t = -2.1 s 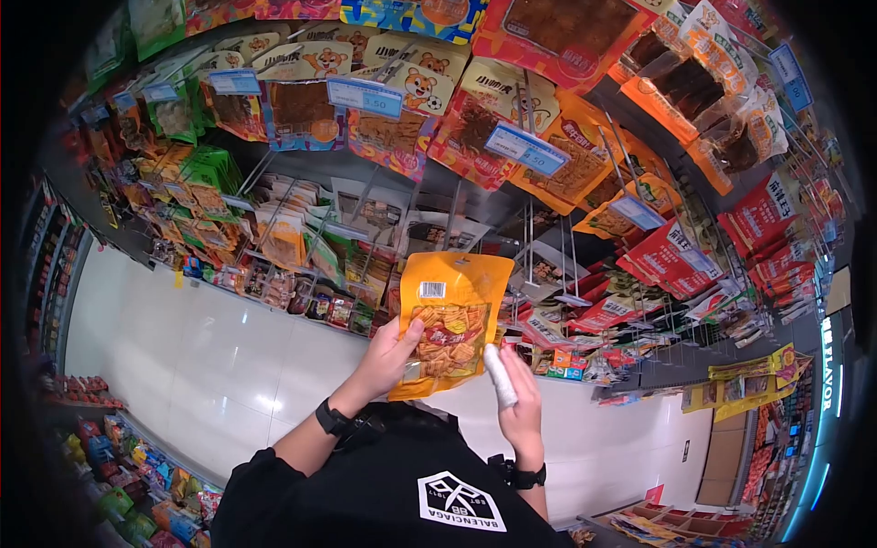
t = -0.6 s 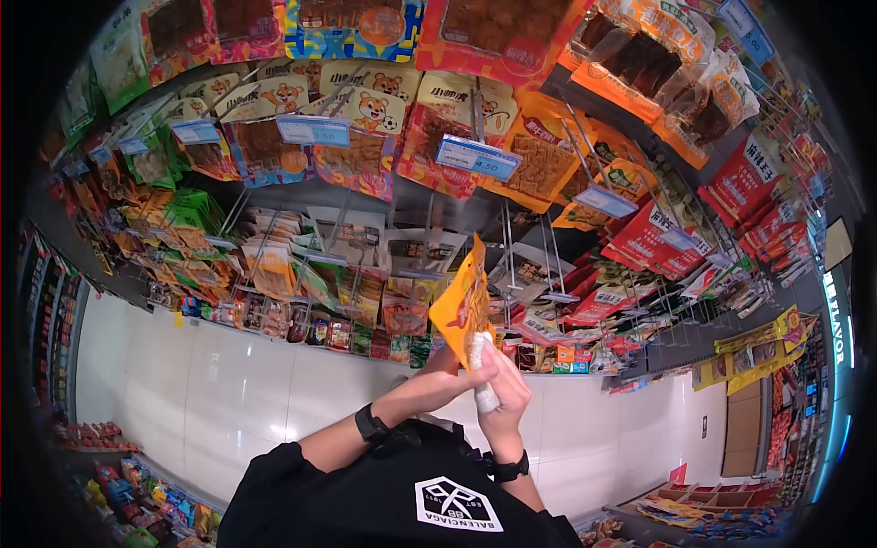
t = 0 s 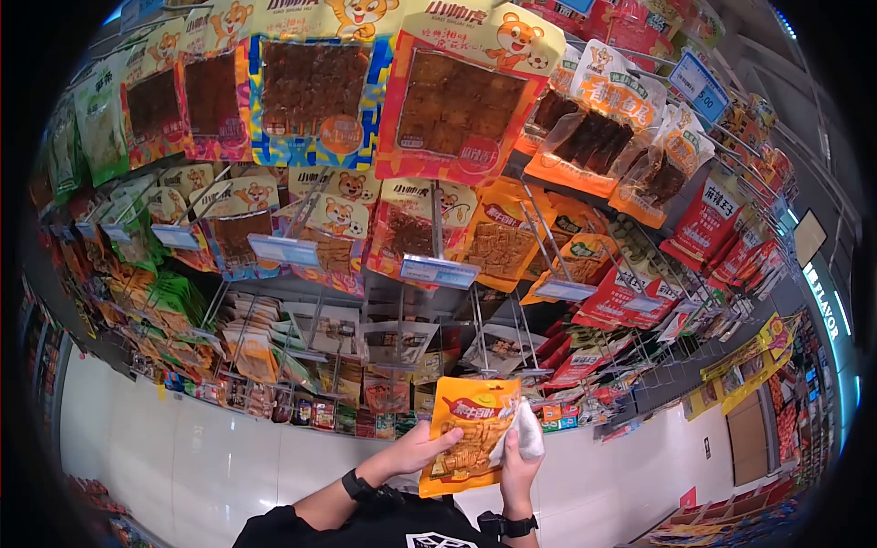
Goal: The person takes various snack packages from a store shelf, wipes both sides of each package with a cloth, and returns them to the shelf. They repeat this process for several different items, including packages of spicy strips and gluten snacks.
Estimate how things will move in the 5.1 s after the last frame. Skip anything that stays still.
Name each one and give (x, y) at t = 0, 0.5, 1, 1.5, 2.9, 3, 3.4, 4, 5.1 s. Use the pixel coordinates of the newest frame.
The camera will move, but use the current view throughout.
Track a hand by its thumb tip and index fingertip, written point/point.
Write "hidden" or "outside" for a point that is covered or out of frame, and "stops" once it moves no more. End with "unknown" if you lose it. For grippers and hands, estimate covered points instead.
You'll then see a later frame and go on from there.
orange snack pack with red chili label: (470, 436) (519, 389) (532, 348) (529, 321) (501, 261) stops
white cloth: (526, 430) (562, 407) (578, 370) (577, 356) (514, 450) (524, 461) (563, 479) (628, 399) (607, 421)
orange snack pack with green chili label: (573, 267) (573, 267) (573, 267) (573, 267) (573, 267) (573, 267) (573, 267) (573, 267) (621, 337)
left hand: (459, 432)/(466, 425) (521, 370)/(520, 324) (547, 356)/(568, 318) (538, 335)/(561, 317) (415, 484)/(420, 475) (422, 493)/(426, 484) (467, 499)/(473, 489) (555, 322)/(543, 297) (595, 351)/(591, 350)
right hand: (509, 431)/(520, 411) (542, 403)/(562, 384) (554, 362)/(574, 344) (552, 336)/(573, 318) (510, 453)/(517, 441) (520, 464)/(527, 453) (560, 480)/(566, 470) (628, 401)/(631, 395) (607, 423)/(611, 415)

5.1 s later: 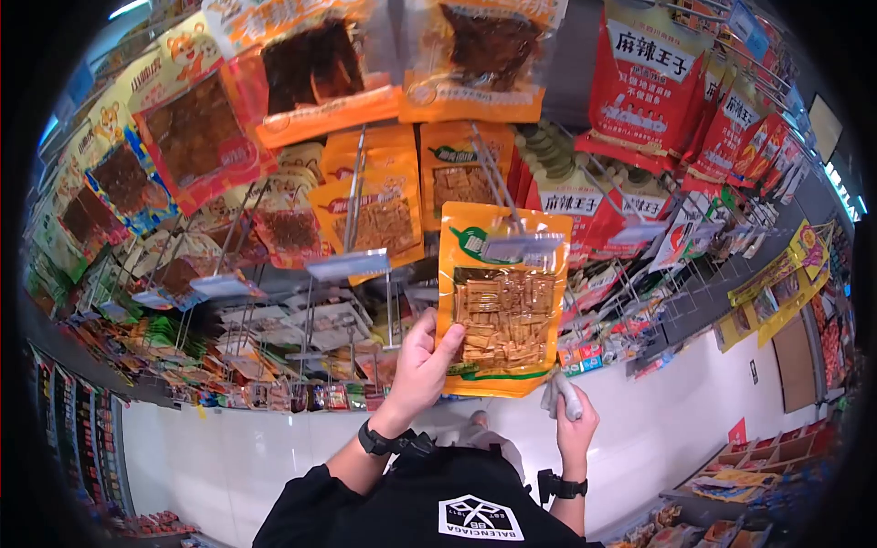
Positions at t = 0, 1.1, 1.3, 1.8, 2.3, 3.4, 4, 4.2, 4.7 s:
white cloth: (562, 395) outside outside outside outside outside outside outside outside
orange snack pack with green chili label: (500, 301) (550, 542) outside outside outside outside outside outside outside
left hand: (458, 326)/(460, 323) outside/(530, 529) outside outside outside outside outside outside outside/(516, 539)
right hand: (561, 398)/(568, 386) outside outside outside outside outside outside outside outside

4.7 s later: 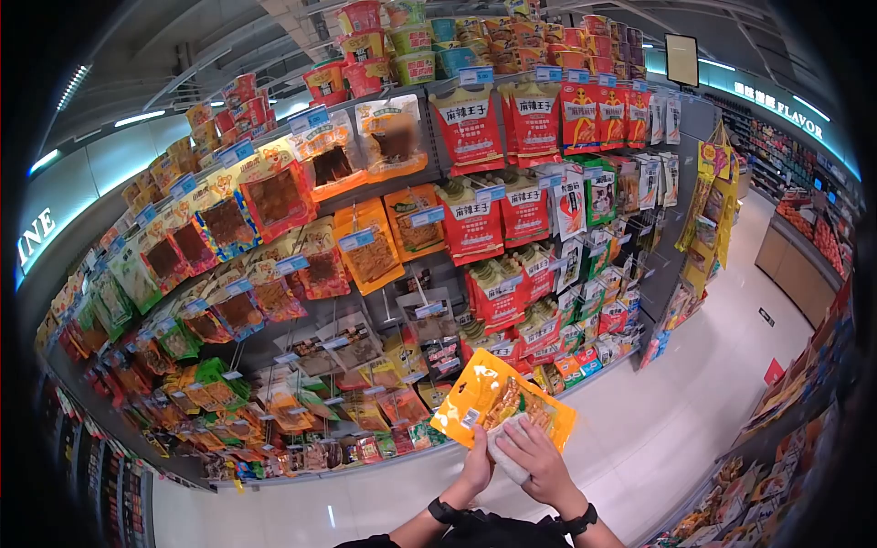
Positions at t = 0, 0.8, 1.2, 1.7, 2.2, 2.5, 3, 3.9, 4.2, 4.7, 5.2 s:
white cloth: (507, 449) (512, 440) (483, 427) (480, 383) (434, 379) (491, 381) hidden hidden hidden (496, 259) (492, 248)
orange snack pack with green chili label: (502, 411) (488, 421) (499, 428) (470, 423) (410, 358) (406, 350) (449, 329) (476, 269) (477, 272) (476, 277) (455, 264)
left hand: (476, 426)/(499, 416) (456, 420)/(477, 410) (472, 419)/(492, 416) (464, 401)/(476, 410) (379, 358)/(401, 350) (369, 351)/(388, 342) (422, 311)/(422, 310) (439, 255)/(445, 252) (444, 254)/(452, 252) (439, 254)/(436, 248) (426, 249)/(425, 236)
right hand: (516, 463)/(504, 437) (517, 455)/(506, 427) (496, 441)/(482, 409) (480, 397)/(474, 365) (437, 389)/(426, 372) (477, 383)/(475, 375) (469, 334)/(457, 341) (481, 273)/(454, 290) (471, 268)/(448, 284) (482, 270)/(479, 269) (468, 262)/(478, 243)

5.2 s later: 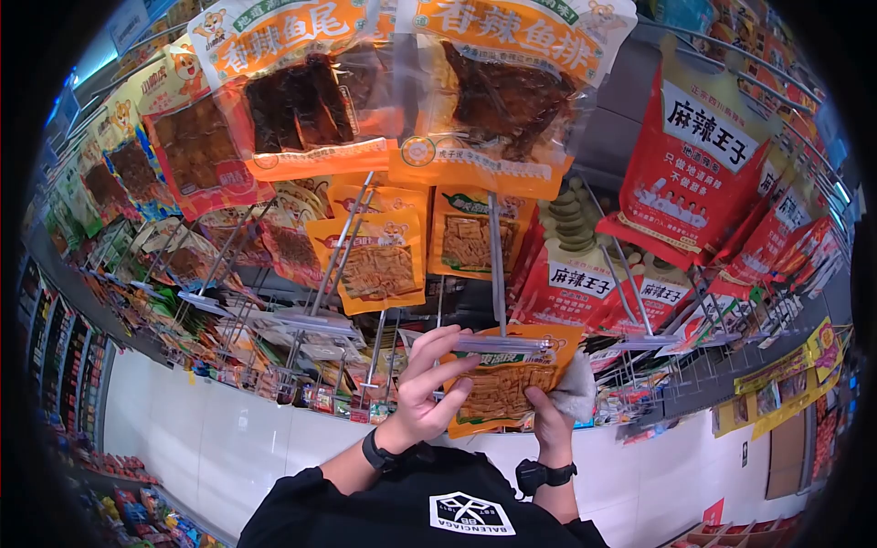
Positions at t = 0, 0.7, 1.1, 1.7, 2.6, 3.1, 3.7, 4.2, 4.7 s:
white cloth: (575, 386) (566, 370) (552, 322) (577, 371) (614, 465) (650, 455) (506, 528) outside outside
orange snack pack with green chili label: (504, 379) (497, 360) (490, 304) (477, 275) stops
red crown-topped spicy strip pack: (573, 290) (573, 290) (573, 290) (573, 290) (582, 333) (596, 411) (530, 472) outside outside
left hand: (465, 382)/(476, 359) (465, 381)/(469, 358) (467, 375)/(467, 357) (512, 361)/(511, 318) (544, 355)/(552, 346) (544, 447)/(549, 435) (485, 512)/(496, 497) outside outside
right hand: (526, 389)/(561, 351) (515, 372)/(554, 327) (513, 312)/(546, 287) (569, 372)/(577, 359) (612, 463)/(617, 456) (650, 459)/(651, 452) (513, 539)/(504, 527) outside outside

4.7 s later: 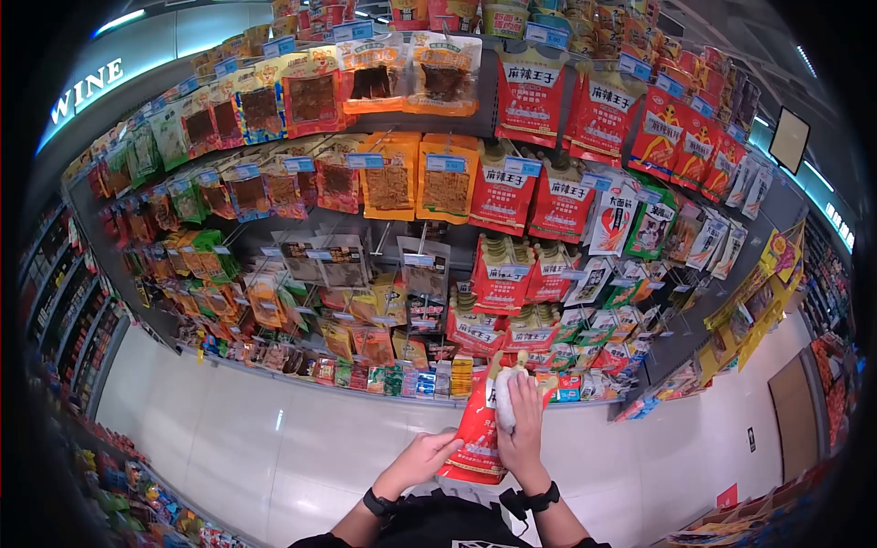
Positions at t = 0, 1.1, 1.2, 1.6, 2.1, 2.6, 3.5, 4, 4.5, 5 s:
white cloth: (508, 396) (457, 438) (479, 425) (529, 399) (487, 392) (470, 404) (513, 393) (463, 388) (457, 384) (491, 379)
red crown-topped spicy strip pack: (493, 422) (444, 384) (450, 380) (511, 396) (492, 395) (440, 347) (488, 355) (448, 341) (463, 356) (467, 387)
left hand: (458, 440)/(463, 437) (413, 421)/(424, 417) (417, 417)/(423, 409) (465, 432)/(464, 429) (446, 433)/(448, 430) (409, 381)/(414, 380) (449, 389)/(436, 367) (420, 360)/(440, 350) (419, 374)/(453, 364) (448, 397)/(448, 392)
right hand: (501, 421)/(505, 384) (477, 455)/(454, 427) (491, 449)/(476, 416) (510, 418)/(536, 386) (477, 415)/(491, 378) (473, 431)/(460, 397) (492, 389)/(494, 379) (461, 417)/(450, 385) (456, 412)/(455, 374) (481, 405)/(483, 366)

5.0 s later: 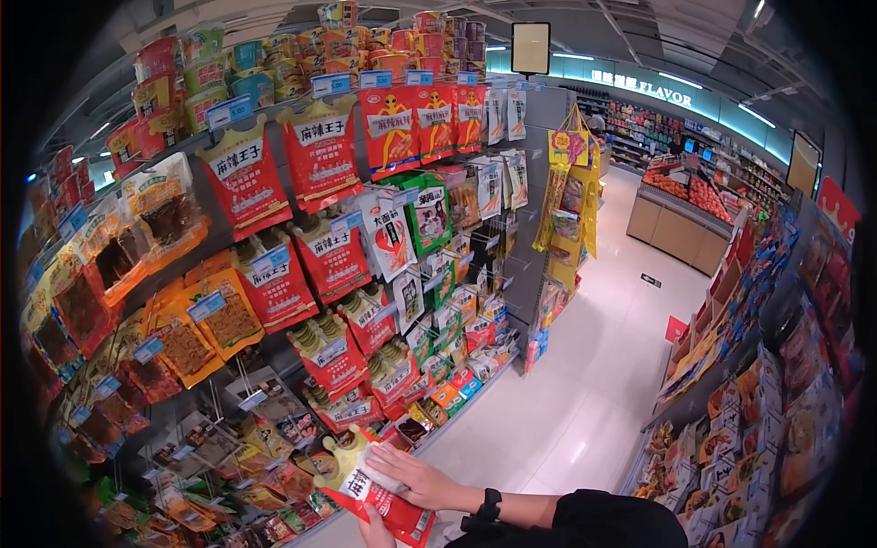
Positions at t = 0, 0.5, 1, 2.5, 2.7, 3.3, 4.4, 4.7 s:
white cloth: (384, 469) (382, 491) (362, 491) (351, 381) (349, 373) (345, 363) stops
red crown-topped spicy strip pack: (373, 488) (361, 497) (386, 495) (319, 323) (317, 315) (316, 310) stops
left hand: (369, 503)/(367, 494) (344, 513)/(355, 498) (369, 502)/(376, 493) (275, 306)/(267, 293) (274, 288)/(262, 272) (265, 275)/(259, 253) (272, 286)/(259, 252) (273, 285)/(259, 253)
right hand: (397, 491)/(367, 466) (406, 504)/(372, 487) (379, 503)/(350, 481) (340, 351)/(348, 340) (340, 343)/(345, 334) (336, 334)/(336, 327) stops

